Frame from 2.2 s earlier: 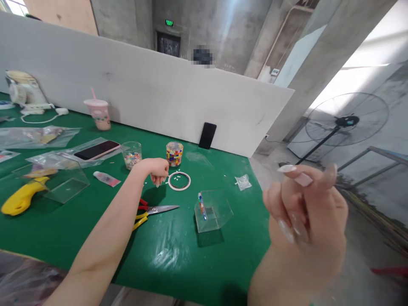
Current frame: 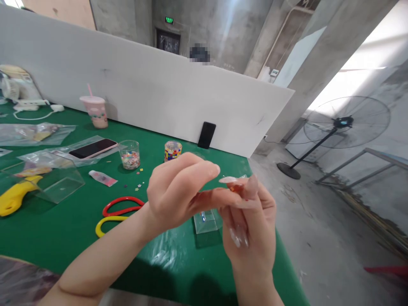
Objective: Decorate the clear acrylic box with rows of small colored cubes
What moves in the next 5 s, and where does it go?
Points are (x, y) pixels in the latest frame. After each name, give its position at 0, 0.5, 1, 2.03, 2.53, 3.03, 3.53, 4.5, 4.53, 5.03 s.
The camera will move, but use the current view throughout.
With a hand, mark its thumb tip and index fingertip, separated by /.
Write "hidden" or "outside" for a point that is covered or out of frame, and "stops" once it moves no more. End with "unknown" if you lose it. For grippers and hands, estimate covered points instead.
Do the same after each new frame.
clear acrylic box with colored cube rows: (208, 218) (208, 218) (208, 218) (205, 195) (210, 186) hidden hidden hidden hidden (219, 149)
small orange cube: (235, 187) hidden hidden (222, 186) (239, 194) (241, 192) (235, 181) (233, 184) stops
left hand: (247, 183)/(222, 179) (249, 185)/(233, 189) unknown
right hand: (231, 173)/(226, 199) (262, 168)/(232, 223) (205, 192)/(206, 197) (197, 206)/(193, 210) unknown

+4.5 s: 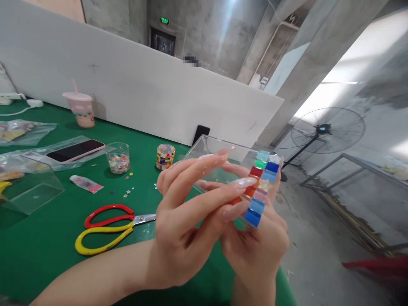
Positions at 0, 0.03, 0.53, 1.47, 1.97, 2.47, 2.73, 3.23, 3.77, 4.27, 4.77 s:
clear acrylic box with colored cube rows: hidden hidden (230, 175) (223, 201) (215, 209) (221, 223) (227, 229) (224, 222) (225, 221) (215, 216) (190, 248)
small orange cube: (235, 201) (235, 200) (235, 199) (230, 234) (229, 244) (228, 255) (227, 261) (225, 250) (222, 240) (221, 231) (225, 233)
left hand: (222, 197)/(241, 186) (224, 197)/(241, 187) (224, 196)/(236, 189) (222, 222)/(215, 229) (201, 215)/(201, 235) (213, 226)/(204, 247) (222, 230)/(205, 252) (219, 230)/(206, 251) (211, 229)/(212, 253) (236, 235)/(207, 231) (227, 211)/(233, 211)

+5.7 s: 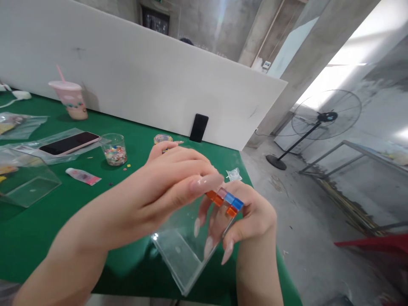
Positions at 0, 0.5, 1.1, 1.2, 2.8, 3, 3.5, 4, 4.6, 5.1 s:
clear acrylic box with colored cube rows: (194, 236) (208, 239) (222, 241) (224, 246) (238, 255) (236, 254) (235, 251) (233, 247) (239, 257) (241, 251)
small orange cube: (232, 212) (245, 206) (252, 220) (254, 216) (265, 226) (261, 228) (260, 225) (259, 226) (263, 226) (266, 227)
left hand: (218, 180)/(222, 198) (232, 158)/(235, 196) (252, 205)/(262, 165) (253, 208)/(273, 181) (268, 243)/(273, 180) (262, 236)/(267, 177) (257, 230)/(264, 175) (265, 236)/(271, 177) (274, 248)/(286, 179) (268, 265)/(279, 171)
right hand: (216, 271)/(218, 259) (294, 210)/(230, 209) (276, 159)/(236, 206) (264, 152)/(236, 204) (270, 160)/(250, 214) (270, 158)/(249, 211) (263, 151)/(254, 207) (265, 150)/(253, 208) (271, 155)/(251, 213) (261, 159)/(251, 204)

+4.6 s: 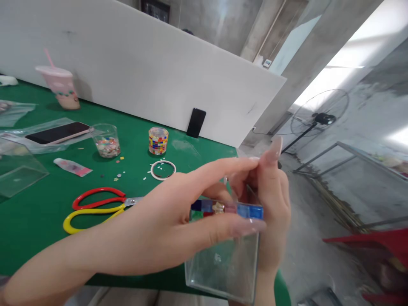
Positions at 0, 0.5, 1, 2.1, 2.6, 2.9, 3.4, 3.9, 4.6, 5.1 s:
clear acrylic box with colored cube rows: (224, 247) (228, 240) (229, 241) (227, 237) (226, 232) (228, 234) (227, 208) (228, 212) (215, 221) (211, 224)
small orange cube: (252, 216) (256, 217) (256, 217) (255, 213) (262, 201) (263, 203) (253, 180) (254, 184) (236, 196) (226, 200)
left hand: (261, 237)/(278, 166) (255, 255)/(271, 158) (244, 215)/(268, 162) (232, 229)/(257, 172) (227, 203)/(235, 195) (247, 212)/(256, 189) (218, 168)/(233, 176) (216, 172)/(232, 177) (247, 187)/(232, 161) (229, 209)/(223, 196)
right hand: (264, 141)/(240, 202) (254, 147)/(242, 194) (258, 139)/(240, 194) (256, 135)/(243, 194) (271, 132)/(245, 187) (269, 134)/(246, 188) (265, 127)/(243, 175) (269, 127)/(244, 177) (247, 127)/(233, 184) (231, 131)/(221, 186)

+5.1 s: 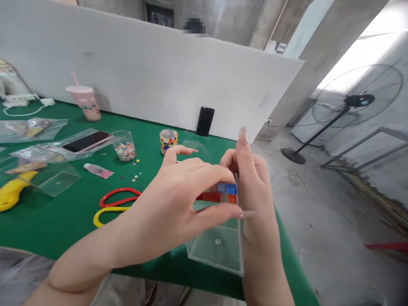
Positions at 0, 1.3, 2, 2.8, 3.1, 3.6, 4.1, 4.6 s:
clear acrylic box with colored cube rows: (217, 223) (218, 192) (200, 195) (201, 194) (201, 193) (204, 191) stops
small orange cube: (232, 199) (232, 183) hidden hidden hidden hidden hidden hidden
left hand: (237, 208)/(229, 194) (191, 121)/(179, 147) (139, 176)/(135, 173) unknown
right hand: (233, 127)/(228, 185) (246, 134)/(228, 175) (197, 194)/(202, 182) unknown

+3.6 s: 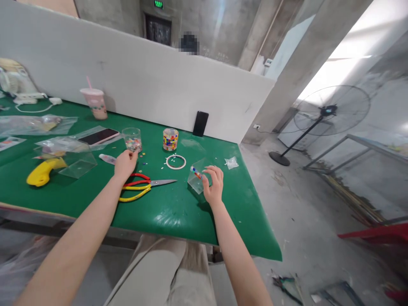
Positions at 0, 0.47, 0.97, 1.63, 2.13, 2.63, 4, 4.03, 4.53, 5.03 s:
left hand: (141, 155)/(136, 152) (142, 155)/(137, 153) (141, 160)/(136, 157) (149, 167)/(144, 162) (147, 164)/(142, 159) (155, 156)/(152, 151) (170, 170)/(169, 164) (169, 168)/(167, 163) (164, 158)/(161, 155) (162, 155)/(158, 152)
right hand: (198, 176)/(202, 167) (198, 175)/(204, 167) (200, 174)/(206, 166) (201, 175)/(208, 166) (200, 175)/(207, 166) (188, 187)/(192, 177) unknown

